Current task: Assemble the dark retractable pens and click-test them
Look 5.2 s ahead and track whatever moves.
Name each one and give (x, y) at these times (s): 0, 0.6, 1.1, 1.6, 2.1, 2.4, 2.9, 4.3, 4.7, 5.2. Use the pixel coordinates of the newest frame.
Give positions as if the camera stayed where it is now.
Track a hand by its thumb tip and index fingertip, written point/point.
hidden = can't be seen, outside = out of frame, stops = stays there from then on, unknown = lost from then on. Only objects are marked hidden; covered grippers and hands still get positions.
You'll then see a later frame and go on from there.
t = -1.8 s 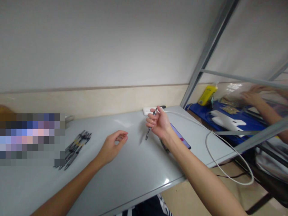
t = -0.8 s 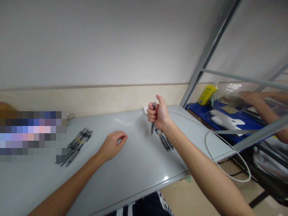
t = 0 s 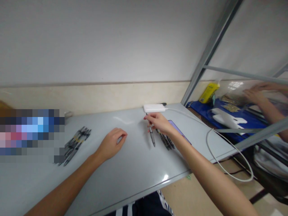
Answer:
dark retractable pen: (151, 131) (160, 139) (160, 140) hidden hidden hidden hidden hidden hidden hidden
dark retractable pen: hidden hidden hidden hidden (77, 154) (79, 154) (116, 144) (133, 134) (134, 140) (132, 143)
left hand: (126, 136)/(128, 139) (126, 136)/(128, 139) (119, 133)/(119, 130) (115, 131)/(108, 129) (110, 136)/(119, 132) (117, 137)/(123, 132) (131, 142)/(136, 139) (126, 134)/(124, 132) (124, 136)/(126, 132) (125, 139)/(122, 145)
right hand: (145, 117)/(145, 121) (151, 127)/(154, 122) (151, 126)/(151, 125) (140, 136)/(140, 138) (140, 138)/(140, 140) (138, 142)/(137, 143) (137, 146)/(136, 140) (141, 135)/(140, 135) (139, 143)/(139, 154) (135, 147)/(138, 154)

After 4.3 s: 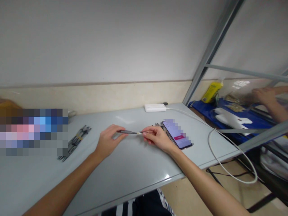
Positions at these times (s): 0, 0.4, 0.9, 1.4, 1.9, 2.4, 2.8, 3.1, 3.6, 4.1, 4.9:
dark retractable pen: (134, 133) (135, 139) (133, 141) (136, 132) (135, 132) (135, 129) (136, 129) (135, 129) (134, 129) (134, 131) (136, 129)
left hand: (127, 133)/(125, 131) (125, 134)/(127, 131) (126, 138)/(123, 143) (125, 133)/(127, 133) (123, 130)/(125, 129) (122, 129)/(122, 134) (121, 128)/(121, 134) (121, 127)/(121, 134) (121, 126)/(119, 138) stops
right hand: (142, 134)/(141, 133) (139, 141)/(139, 152) (135, 145)/(139, 152) (140, 134)/(139, 140) (141, 135)/(139, 135) (143, 131)/(141, 124) (143, 132)/(144, 123) (142, 132)/(141, 130) (144, 131)/(143, 128) (144, 132)/(142, 130) (145, 130)/(144, 128)

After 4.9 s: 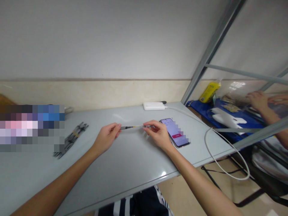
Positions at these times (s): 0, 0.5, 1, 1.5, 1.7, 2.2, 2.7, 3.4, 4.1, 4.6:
dark retractable pen: (135, 127) (132, 124) (131, 125) (128, 122) (127, 121) (131, 123) (132, 125) (136, 128) (136, 130) (134, 127)
left hand: (121, 124)/(118, 136) (119, 123)/(116, 133) (119, 123)/(115, 133) (116, 121)/(115, 133) (115, 121)/(115, 131) (117, 122)/(115, 133) (119, 123)/(116, 134) (123, 126)/(120, 137) (124, 129)/(123, 131) (124, 128)/(121, 128)
right hand: (144, 128)/(143, 126) (150, 123)/(149, 121) (149, 124)/(149, 121) (153, 121)/(153, 118) (152, 121)/(152, 120) (151, 123)/(151, 121) (149, 124)/(149, 122) (144, 129)/(143, 126) (142, 130)/(142, 133) (143, 131)/(143, 121)

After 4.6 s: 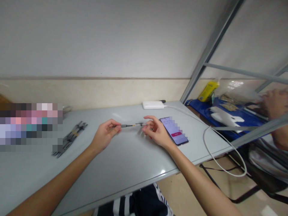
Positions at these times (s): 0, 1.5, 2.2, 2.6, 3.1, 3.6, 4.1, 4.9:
dark retractable pen: (134, 125) (133, 131) (135, 130) (135, 132) (136, 133) (138, 131) (152, 119) (152, 117)
left hand: (123, 127)/(120, 127) (124, 129)/(120, 132) (127, 132)/(124, 132) (128, 134)/(129, 137) (128, 134)/(131, 136) (131, 136)/(133, 138) (129, 134)/(130, 135) (121, 129)/(121, 134)
right hand: (142, 129)/(143, 120) (141, 131)/(140, 134) (141, 129)/(141, 130) (140, 132)/(140, 132) (140, 131)/(142, 134) (142, 130)/(142, 129) (164, 101)/(158, 108) (159, 96)/(160, 107)

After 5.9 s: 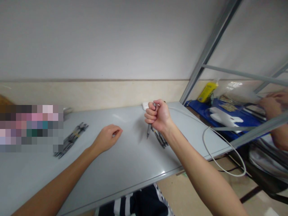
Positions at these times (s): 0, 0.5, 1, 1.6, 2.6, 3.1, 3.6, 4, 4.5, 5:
dark retractable pen: (151, 121) (151, 120) (144, 125) hidden (153, 139) (153, 139) hidden hidden hidden hidden
left hand: (122, 130)/(122, 135) (122, 131)/(122, 135) (122, 130)/(122, 135) (122, 131)/(122, 135) (113, 127)/(110, 121) (97, 123)/(95, 120) (95, 124)/(93, 122) (96, 124)/(95, 121) (98, 124)/(94, 121) (98, 125)/(96, 123)
right hand: (153, 100)/(157, 109) (154, 97)/(157, 108) (141, 112)/(139, 115) (147, 125)/(148, 124) (148, 126)/(147, 124) (150, 127)/(148, 123) (148, 126)/(147, 121) (148, 125)/(147, 120) (149, 125)/(148, 122) (150, 125)/(149, 123)

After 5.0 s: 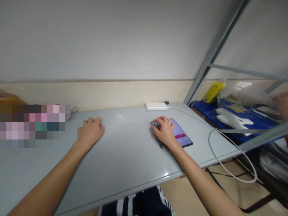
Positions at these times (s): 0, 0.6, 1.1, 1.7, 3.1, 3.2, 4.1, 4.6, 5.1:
dark retractable pen: hidden hidden (122, 141) (135, 124) (136, 134) (136, 135) (137, 130) (138, 126) (137, 124)
left hand: (102, 124)/(100, 122) (108, 126)/(108, 127) (137, 140)/(138, 139) (125, 127)/(125, 125) (130, 133)/(128, 132) (130, 133)/(127, 134) (126, 129)/(125, 136) (125, 125)/(125, 127) (124, 125)/(123, 126)
right hand: (153, 126)/(152, 123) (153, 126)/(152, 123) (136, 139)/(140, 140) (150, 122)/(150, 128) (144, 133)/(142, 144) (144, 133)/(144, 146) (144, 130)/(143, 135) (145, 129)/(143, 123) (147, 125)/(145, 124)

